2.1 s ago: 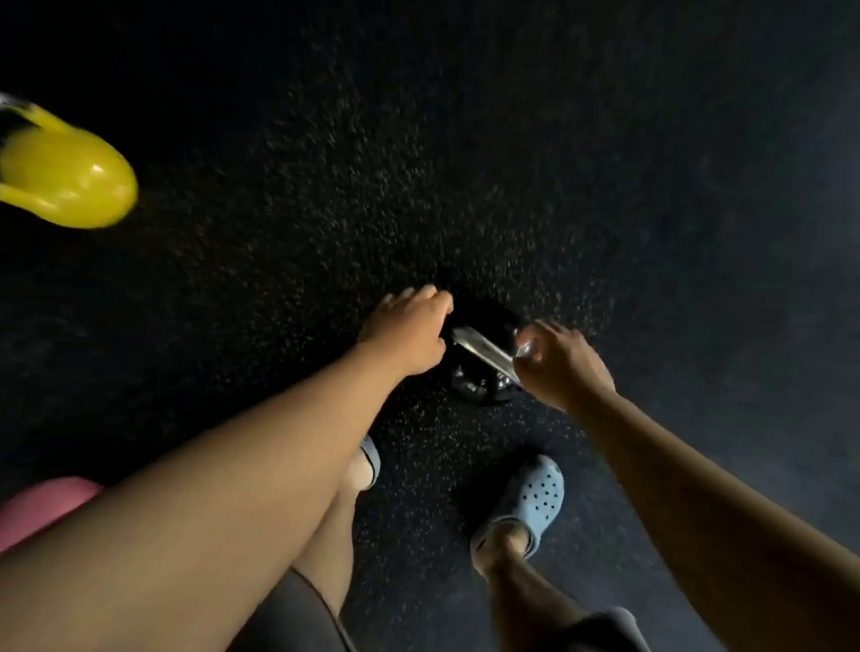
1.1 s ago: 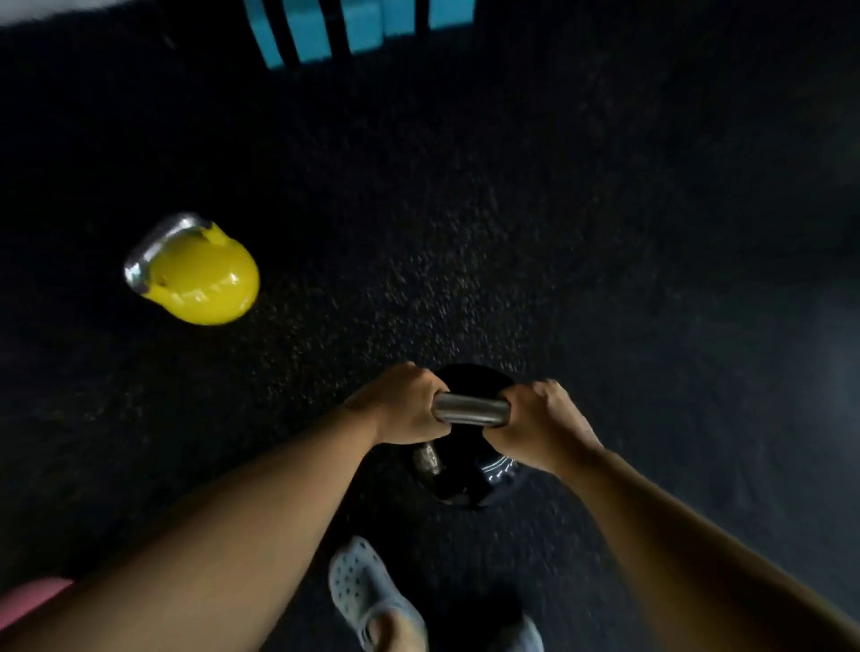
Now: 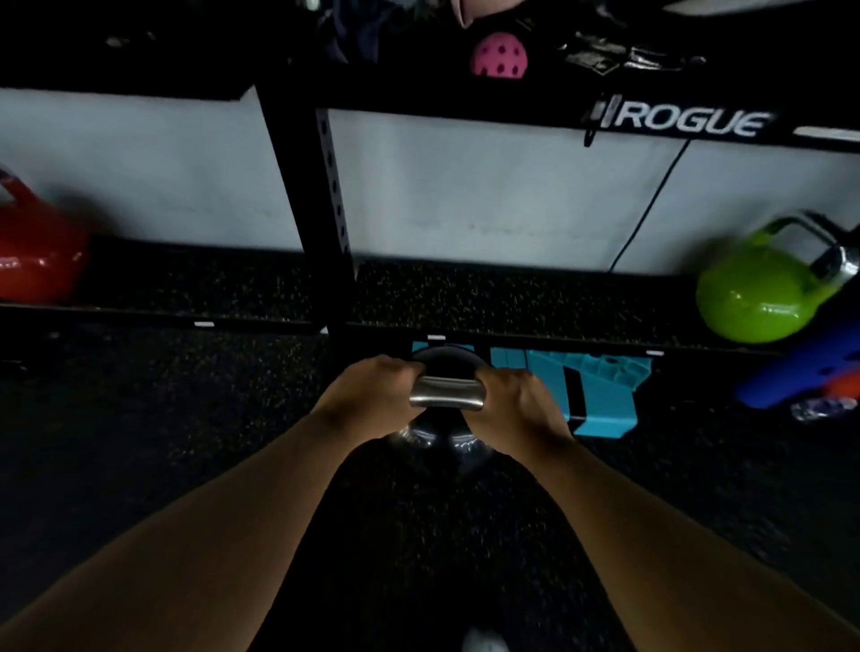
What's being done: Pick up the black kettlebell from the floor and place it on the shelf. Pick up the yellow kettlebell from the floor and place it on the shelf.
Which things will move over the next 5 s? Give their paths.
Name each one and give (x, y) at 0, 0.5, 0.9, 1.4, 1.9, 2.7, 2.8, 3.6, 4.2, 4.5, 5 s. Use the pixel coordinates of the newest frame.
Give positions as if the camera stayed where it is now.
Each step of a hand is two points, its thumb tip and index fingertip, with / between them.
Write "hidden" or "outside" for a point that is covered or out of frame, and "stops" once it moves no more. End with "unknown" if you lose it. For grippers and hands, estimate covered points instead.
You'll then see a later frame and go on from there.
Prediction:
black kettlebell: (445, 417) (446, 278) (445, 272) (440, 270) (426, 266) stops
yellow kettlebell: outside outside outside outside outside outside outside outside (154, 428) (164, 330) (187, 260)
left hand: (421, 382)/(414, 383) (439, 252)/(434, 241) (431, 229)/(431, 224) (401, 245)/(394, 216) (128, 479)/(135, 446) outside outside outside (70, 413)/(60, 414) (104, 309)/(103, 307) (160, 231)/(166, 224)
right hand: (471, 392)/(466, 383) (463, 244)/(461, 239) (465, 227)/(466, 223) (440, 227)/(431, 201) (210, 389)/(209, 382) outside outside outside (114, 410)/(144, 398) (138, 309)/(161, 304) (186, 229)/(201, 226)

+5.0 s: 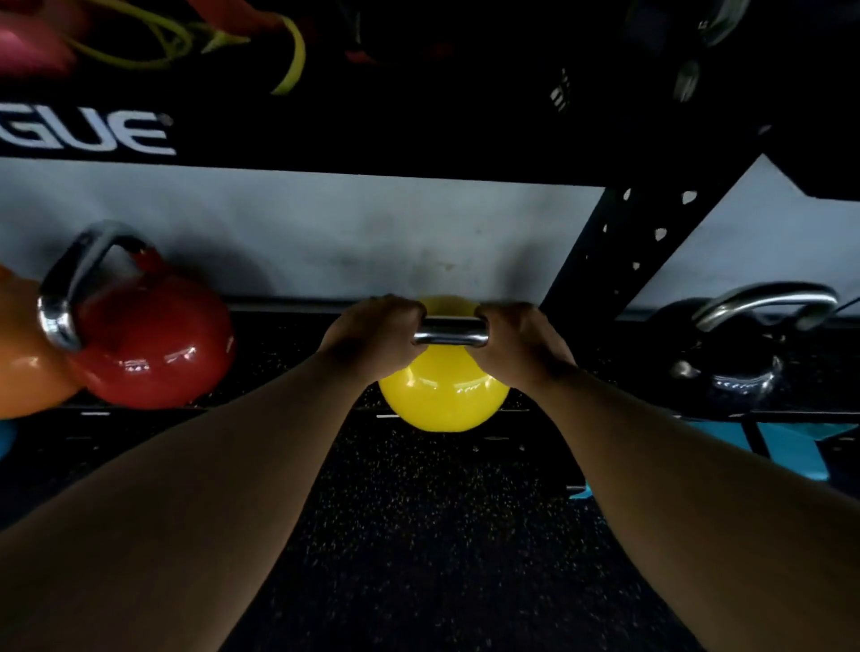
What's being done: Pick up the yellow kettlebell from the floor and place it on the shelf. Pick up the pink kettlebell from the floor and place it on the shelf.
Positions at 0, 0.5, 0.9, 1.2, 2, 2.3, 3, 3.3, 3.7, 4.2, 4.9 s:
yellow kettlebell: (445, 370) (454, 355) (455, 355) (452, 355) (458, 337) stops
pink kettlebell: outside outside outside outside outside outside outside outside outside outside (259, 476)
left hand: (424, 338)/(416, 322) (428, 293)/(430, 287) (424, 288)/(429, 282) (432, 307)/(432, 255) outside outside unknown
right hand: (468, 336)/(471, 326) (488, 298)/(489, 270) (489, 299)/(488, 268) (469, 310)/(466, 262) outside outside unknown

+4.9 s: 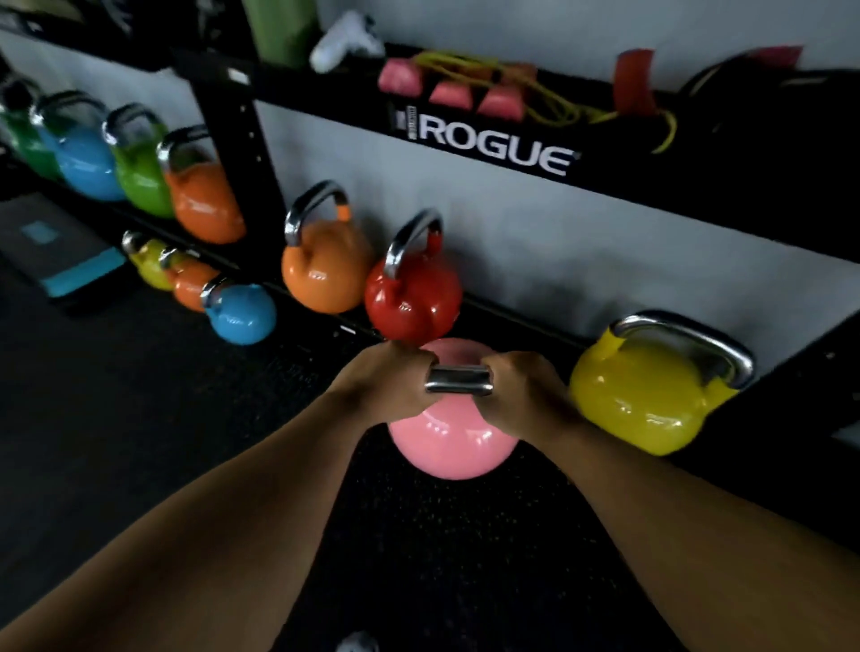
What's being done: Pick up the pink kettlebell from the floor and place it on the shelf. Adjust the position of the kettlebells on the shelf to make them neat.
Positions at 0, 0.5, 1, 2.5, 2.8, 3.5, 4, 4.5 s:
pink kettlebell: (454, 411) (504, 343) (512, 340) (497, 344) stops
left hand: (432, 387)/(418, 390) (495, 304)/(499, 294) (512, 281)/(516, 274) outside outside outside outside outside
right hand: (483, 388)/(486, 386) (533, 314)/(536, 301) (547, 295)/(556, 281) outside outside outside outside outside

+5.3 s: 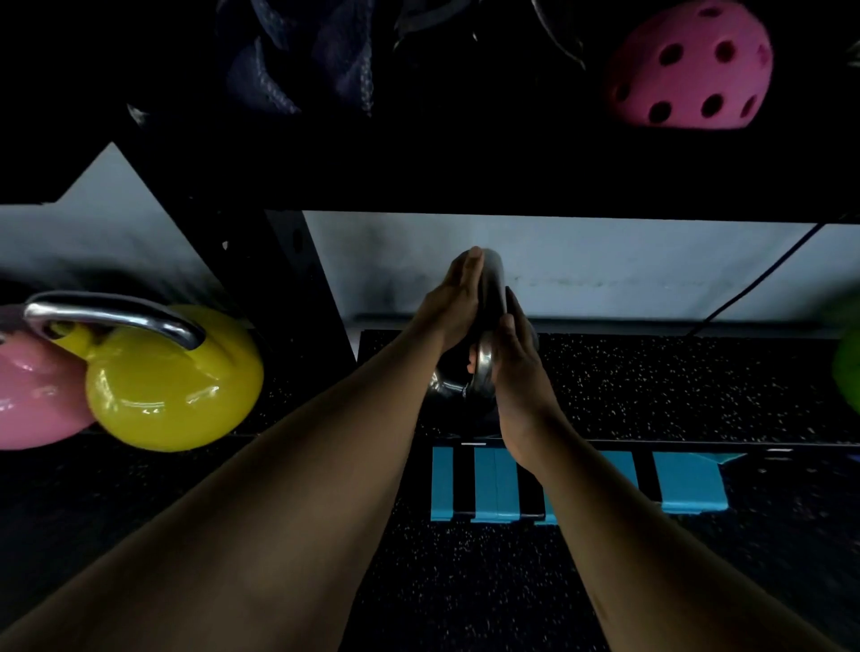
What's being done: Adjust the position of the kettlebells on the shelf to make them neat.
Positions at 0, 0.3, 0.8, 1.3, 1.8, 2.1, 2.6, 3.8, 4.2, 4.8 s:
black kettlebell: (462, 368) (460, 369) (462, 371) (462, 367) (486, 354) stops
left hand: (476, 252)/(468, 252) (475, 254)/(467, 253) (473, 257)/(465, 252) (475, 258)/(466, 252) (418, 357)/(423, 326) (322, 378)/(334, 353) (71, 355)/(101, 302) (97, 268)/(113, 258) (119, 265)/(158, 263) (110, 255)/(154, 255)
right hand: (508, 314)/(506, 286) (507, 310)/(505, 282) (505, 312)/(500, 283) (507, 314)/(497, 289) (514, 364)/(523, 341) (406, 389)/(415, 361) (130, 359)/(156, 336) (111, 307)/(133, 314) (95, 310)/(123, 293) (76, 313)/(118, 287)

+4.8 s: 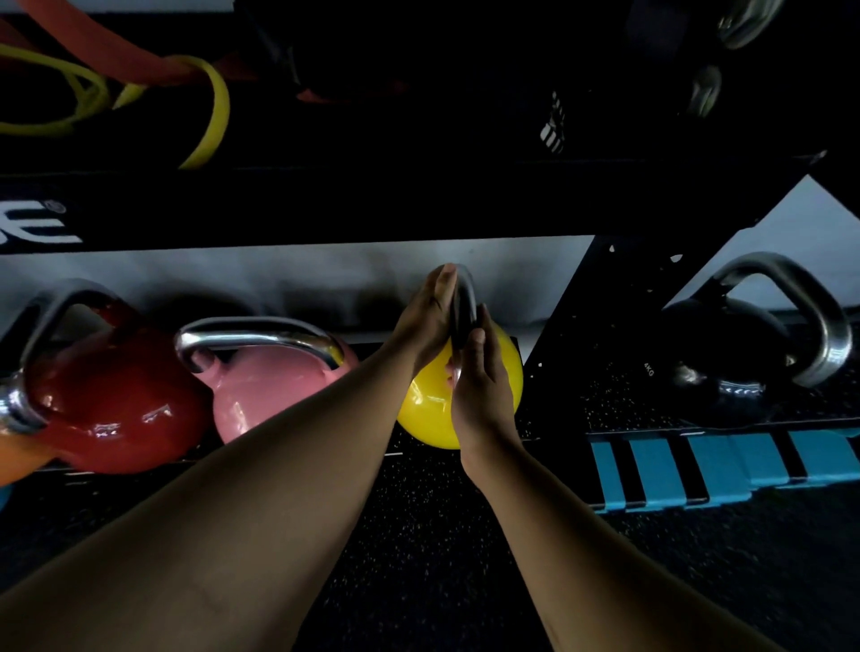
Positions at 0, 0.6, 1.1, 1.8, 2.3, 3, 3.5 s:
pink kettlebell: (273, 382) (273, 382) (273, 382) (311, 393) (313, 397) (299, 392) (301, 391)
left hand: (452, 273)/(455, 272) (449, 280)/(439, 262) (284, 302)/(274, 289) (225, 293)/(213, 300) (240, 276)/(267, 284) (235, 269)/(268, 271) (241, 277)/(266, 275)
right hand: (476, 331)/(480, 304) (465, 326)/(466, 305) (360, 330)/(379, 296) (233, 334)/(273, 352) (254, 320)/(264, 311) (246, 318)/(264, 295) (248, 321)/(263, 295)

